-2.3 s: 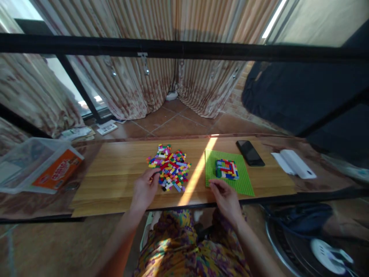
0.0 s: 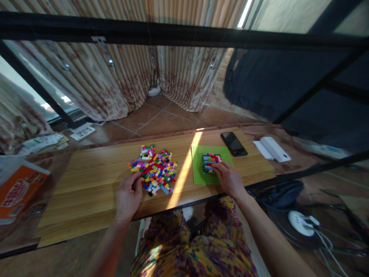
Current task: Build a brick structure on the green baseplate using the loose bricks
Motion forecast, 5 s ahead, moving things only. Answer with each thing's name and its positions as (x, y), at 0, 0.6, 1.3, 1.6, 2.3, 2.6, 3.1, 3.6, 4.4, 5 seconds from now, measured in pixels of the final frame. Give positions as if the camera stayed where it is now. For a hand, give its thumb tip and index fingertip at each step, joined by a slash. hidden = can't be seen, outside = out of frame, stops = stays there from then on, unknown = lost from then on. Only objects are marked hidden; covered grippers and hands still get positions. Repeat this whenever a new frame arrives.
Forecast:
small lavender brick: hidden hidden hidden hidden hidden hidden hidden hidden (185, 181) (228, 172)
right hand: (213, 168)/(210, 167) (215, 168)/(212, 168) (220, 166)/(217, 163) (212, 167)/(209, 165) (210, 166)/(209, 168) (210, 166)/(209, 167) (219, 169)/(217, 165) (195, 192)/(191, 189) (186, 186)/(184, 184) (226, 173)/(224, 170)

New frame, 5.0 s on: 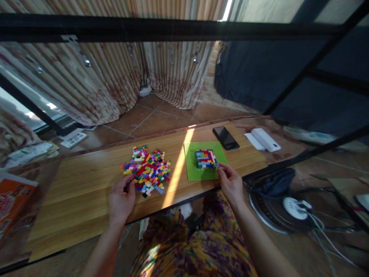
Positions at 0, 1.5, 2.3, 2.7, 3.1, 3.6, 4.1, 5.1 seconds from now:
small lavender brick: (219, 166) (210, 162) (209, 161) (209, 163) (209, 163) (209, 163) (209, 163) hidden
light blue brick: (159, 189) (159, 189) (159, 189) (159, 189) (159, 189) (158, 189) (159, 189) (215, 166)
right hand: (219, 168)/(217, 165) (211, 165)/(211, 162) (212, 160)/(214, 157) (214, 160)/(217, 157) (178, 186)/(175, 186) (162, 188)/(160, 191) (165, 189)/(161, 190) (215, 166)/(213, 164)

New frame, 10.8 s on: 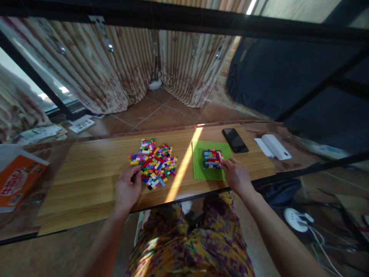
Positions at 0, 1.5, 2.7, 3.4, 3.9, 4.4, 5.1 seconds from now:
long light blue brick: (161, 182) (161, 182) (161, 182) (161, 181) (171, 176) (208, 172) (210, 163)
right hand: (221, 164)/(220, 166) (220, 159)/(222, 157) (202, 174)/(199, 168) (166, 183)/(166, 185) (174, 178)/(175, 181) (211, 175)/(211, 171) (216, 165)/(214, 164)

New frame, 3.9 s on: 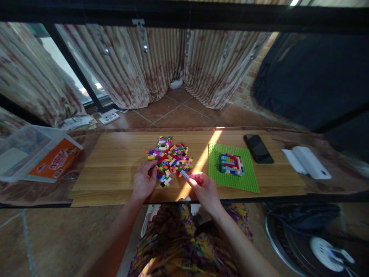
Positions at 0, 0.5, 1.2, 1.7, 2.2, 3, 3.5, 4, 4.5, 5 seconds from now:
long light blue brick: (185, 175) (224, 177) (228, 168) (229, 168) (229, 167) (228, 167) (228, 169) (225, 175) stops
right hand: (188, 178)/(189, 181) (228, 181)/(228, 177) (234, 172)/(232, 170) (236, 171)/(233, 169) (233, 171)/(232, 169) (231, 171)/(230, 170) (232, 169)/(234, 165) (229, 178)/(230, 175) (228, 179)/(230, 179) (229, 179)/(228, 181)

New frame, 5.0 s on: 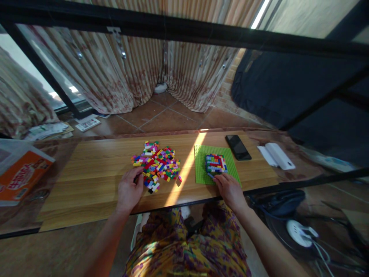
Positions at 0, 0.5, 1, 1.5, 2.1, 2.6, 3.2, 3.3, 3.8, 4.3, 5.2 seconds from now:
long light blue brick: (212, 176) (214, 176) (214, 169) (215, 169) (215, 167) (211, 168) (211, 171) stops
pink and red brick: (179, 181) (179, 181) (179, 181) (179, 181) (179, 181) (179, 181) (179, 181) (179, 181) (179, 181) (167, 179) hidden
right hand: (214, 178)/(214, 180) (216, 180)/(214, 179) (217, 171)/(216, 171) (218, 170)/(217, 170) (220, 169)/(223, 163) (214, 164)/(220, 158) (219, 165)/(224, 159) (216, 168)/(218, 162) (172, 171)/(170, 168) (167, 174)/(164, 172) (160, 178)/(157, 174)

